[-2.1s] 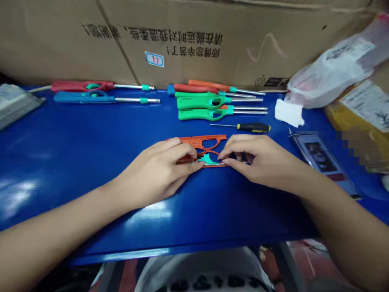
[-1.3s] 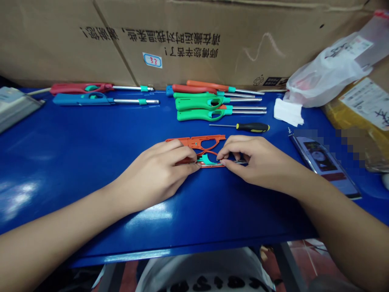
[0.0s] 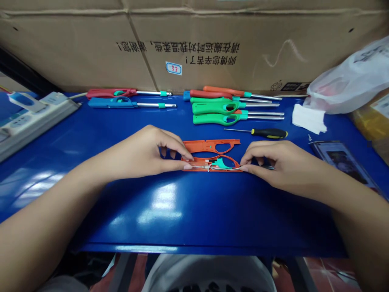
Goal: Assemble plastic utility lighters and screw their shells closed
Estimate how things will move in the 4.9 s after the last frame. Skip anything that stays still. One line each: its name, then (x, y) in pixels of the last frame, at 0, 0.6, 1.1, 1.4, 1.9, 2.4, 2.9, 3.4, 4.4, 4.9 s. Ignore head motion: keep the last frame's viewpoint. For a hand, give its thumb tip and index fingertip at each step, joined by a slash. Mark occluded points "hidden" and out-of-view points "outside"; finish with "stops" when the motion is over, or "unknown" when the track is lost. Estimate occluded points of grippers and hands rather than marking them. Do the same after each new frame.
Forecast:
orange lighter shell half: (208, 146) (208, 146) (208, 146) (208, 146) (208, 146) (208, 146) (208, 146) (208, 146) (209, 143) (214, 130)
left hand: (191, 166)/(196, 163) (196, 165)/(202, 160) (200, 164)/(208, 159) (201, 164)/(207, 157) (200, 162)/(206, 158) (200, 162)/(207, 163) (201, 162)/(208, 161) (202, 162)/(206, 161) (195, 143)/(191, 138) (195, 136)/(193, 132)
right hand: (243, 164)/(243, 170) (243, 164)/(246, 170) (244, 164)/(244, 169) (244, 164)/(244, 168) (242, 164)/(244, 168) (224, 183)/(208, 164) (230, 193)/(211, 165) (238, 186)/(218, 163) (242, 163)/(248, 163) (251, 141)/(246, 129)

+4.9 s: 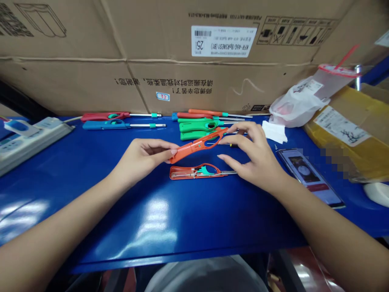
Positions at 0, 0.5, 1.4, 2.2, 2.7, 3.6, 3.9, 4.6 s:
orange lighter shell half: (196, 146) (198, 167) (193, 169) (193, 171) (194, 170) (195, 166) (195, 165) (196, 170)
left hand: (181, 152)/(180, 149) (183, 151)/(187, 152) (186, 178)/(185, 168) (185, 181)/(185, 171) (187, 178)/(190, 171) (187, 175)/(188, 173) (189, 175)/(192, 171) (197, 180)/(202, 169)
right hand: (224, 153)/(219, 144) (222, 154)/(214, 152) (210, 176)/(203, 162) (209, 177)/(202, 165) (210, 178)/(206, 168) (218, 170)/(216, 167) (222, 164)/(219, 162) (213, 177)/(203, 168)

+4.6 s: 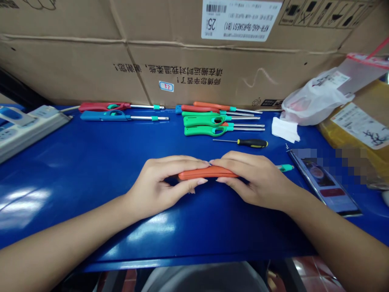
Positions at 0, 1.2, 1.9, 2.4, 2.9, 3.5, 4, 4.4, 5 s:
orange utility lighter body with metal nozzle: (211, 174) (212, 158) (213, 162) (204, 153) (209, 166) (214, 169) (217, 168) (225, 177) (220, 179)
orange lighter shell half: (204, 171) (202, 156) (204, 156) (198, 147) hidden hidden hidden hidden hidden
black and yellow screwdriver: (248, 143) (248, 143) (248, 143) (248, 143) (248, 143) (327, 108) (324, 111) (326, 110) (244, 141)
tiny metal screw: (287, 146) (287, 146) (287, 146) (287, 146) (287, 146) (287, 146) (287, 146) (248, 141) (200, 168)
teal plastic nozzle collar: (286, 168) hidden hidden hidden hidden (276, 163) (279, 164) (290, 172) (288, 170)
left hand: (203, 181)/(210, 169) (188, 146)/(197, 147) (199, 168)/(199, 150) (195, 156)/(190, 147) (197, 168)/(197, 160) (199, 176)/(198, 165) (196, 174)/(199, 164) (202, 183)/(210, 173) (203, 175)/(204, 169)
right hand: (221, 179)/(210, 167) (227, 164)/(227, 167) (226, 162)/(227, 162) (236, 155)/(232, 141) (253, 149)/(246, 143) (321, 94)/(326, 102) (308, 104)/(317, 111) (350, 74)/(335, 98) (253, 114)/(247, 127)

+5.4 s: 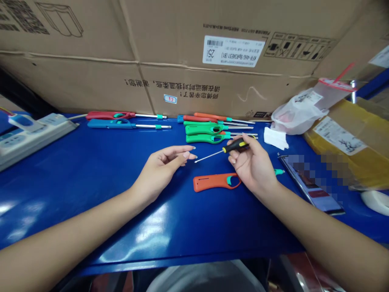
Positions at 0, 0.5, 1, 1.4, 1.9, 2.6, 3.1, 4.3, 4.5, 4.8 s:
black and yellow screwdriver: (234, 146) (229, 145) (225, 147) (224, 146) (226, 144) (231, 143) (242, 125) (181, 166) stops
tiny metal screw: (196, 162) (192, 158) (191, 155) (191, 154) (191, 154) (191, 153) (192, 153) (195, 184) stops
left hand: (194, 154)/(194, 148) (188, 157)/(190, 150) (185, 156)/(188, 148) (186, 155)/(187, 149) (187, 153)/(188, 149) (192, 153)/(188, 148) (191, 152)/(188, 164) (203, 192)/(206, 177) stops
right hand: (242, 131)/(237, 139) (239, 138)/(238, 142) (235, 141)/(238, 145) (236, 139)/(237, 144) (236, 135)/(231, 140) (239, 130)/(229, 142) (248, 113)/(252, 115) (210, 149)/(210, 153) (207, 151)/(209, 151) (205, 151)/(210, 151)

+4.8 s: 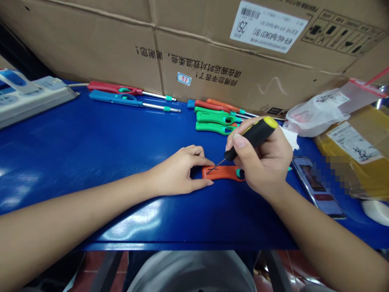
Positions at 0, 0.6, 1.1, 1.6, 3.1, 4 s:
black and yellow screwdriver: (246, 140) (241, 141) (241, 142) (240, 147) (240, 143) (243, 142)
right hand: (234, 136)/(236, 138) (227, 148)/(243, 103) (232, 145)/(224, 119) (237, 154)/(227, 108) (238, 148)/(229, 100) (226, 148)/(230, 123)

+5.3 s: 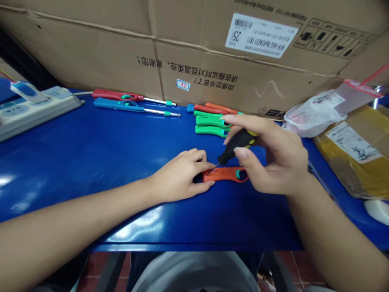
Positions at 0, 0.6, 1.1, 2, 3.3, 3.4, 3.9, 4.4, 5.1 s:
orange utility lighter body with metal nozzle: (229, 174) (230, 174) (229, 174) (228, 176) (230, 170) (231, 170) (231, 167) (212, 140) (217, 152)
orange lighter shell half: hidden hidden hidden hidden hidden hidden hidden (204, 138) (210, 152)
black and yellow screwdriver: (236, 146) (238, 146) (235, 145) (230, 152) (265, 131) (272, 129) (245, 150) (258, 151) (258, 151)
teal plastic nozzle collar: hidden hidden hidden hidden hidden (298, 182) (292, 164) (287, 149) (247, 158)
left hand: (213, 181)/(215, 174) (213, 181)/(216, 173) (213, 181)/(214, 175) (213, 180)/(213, 175) (207, 174)/(204, 165) (208, 172)/(208, 161) (217, 169)/(212, 164) (207, 141)/(203, 141) (222, 153)/(212, 153)
right hand: (235, 150)/(222, 121) (231, 152)/(225, 110) (231, 152)/(218, 118) (225, 160)/(217, 135) (267, 118)/(272, 111) (257, 126)/(264, 125) (259, 153)/(253, 146) (279, 152)/(265, 150) (243, 167)/(238, 162)

